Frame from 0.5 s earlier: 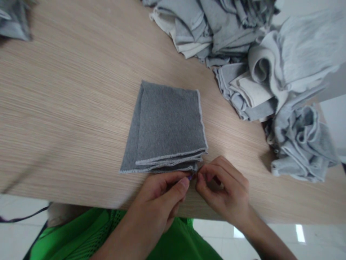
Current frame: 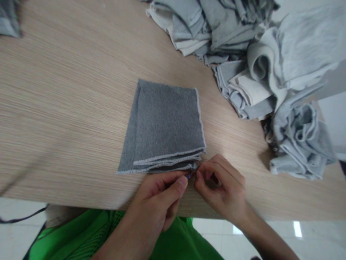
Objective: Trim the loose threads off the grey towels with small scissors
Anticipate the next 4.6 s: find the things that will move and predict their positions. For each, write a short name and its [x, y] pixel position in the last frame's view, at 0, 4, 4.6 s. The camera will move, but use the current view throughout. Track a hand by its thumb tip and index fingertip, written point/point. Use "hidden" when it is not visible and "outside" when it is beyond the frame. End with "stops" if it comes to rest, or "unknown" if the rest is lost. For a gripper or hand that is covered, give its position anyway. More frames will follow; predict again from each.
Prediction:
small purple scissors: [189, 176] hidden [121, 168]
right hand: [199, 173]/[198, 178] [197, 133]/[198, 138] [199, 139]/[195, 136]

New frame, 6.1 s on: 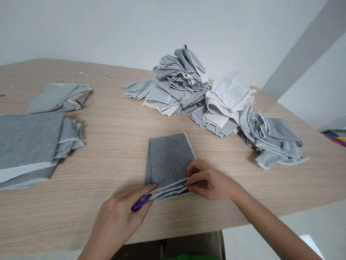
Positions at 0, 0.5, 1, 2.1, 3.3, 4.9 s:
small purple scissors: [143, 201] [145, 201] [144, 202] [168, 189] [164, 211] hidden
left hand: [151, 199]/[155, 187] [149, 199]/[156, 186] [150, 200]/[157, 186] [167, 191]/[169, 189] [155, 212]/[165, 198] unknown
right hand: [190, 191]/[185, 190] [188, 186]/[185, 186] [187, 182]/[185, 182] [178, 194]/[180, 188] [190, 159]/[192, 161] [119, 107]/[120, 110]

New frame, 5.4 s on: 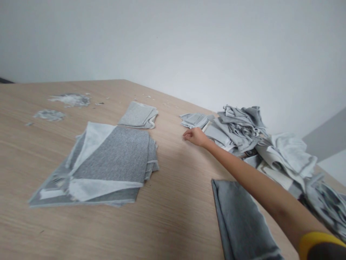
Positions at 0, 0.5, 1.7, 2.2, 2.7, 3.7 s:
right hand: [187, 138]/[183, 138] [242, 173]/[232, 169] outside outside outside outside

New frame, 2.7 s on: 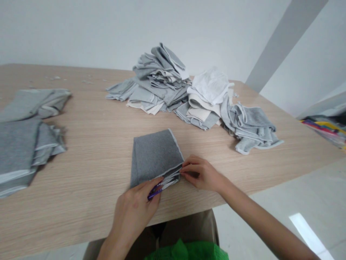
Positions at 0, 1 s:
right hand: [183, 175]/[178, 177] [186, 176]/[185, 178]

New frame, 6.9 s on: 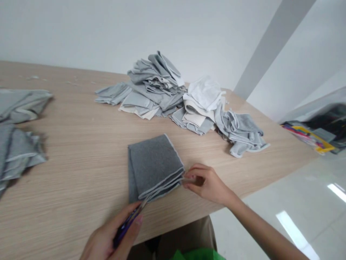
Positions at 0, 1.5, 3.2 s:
small purple scissors: [130, 220] [173, 199] [175, 192]
left hand: [139, 219]/[142, 206] [172, 197]/[176, 205] [178, 192]/[179, 198]
right hand: [185, 187]/[184, 181] [190, 184]/[189, 186] [195, 186]/[193, 188]

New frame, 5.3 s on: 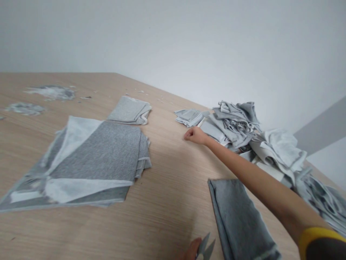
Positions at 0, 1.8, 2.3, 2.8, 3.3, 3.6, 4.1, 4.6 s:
small purple scissors: hidden [214, 255] [251, 255] [257, 245] [253, 242] [255, 242] [257, 244] [260, 242]
folded dark grey towel: [240, 219] [240, 219] [241, 213] [240, 209] stops
right hand: [187, 138]/[185, 140] [279, 229]/[269, 221] [282, 240]/[276, 234] [281, 241]/[276, 236] [285, 251]/[276, 236] [283, 243]/[277, 238] [286, 242]/[279, 240] [286, 242]/[281, 241]

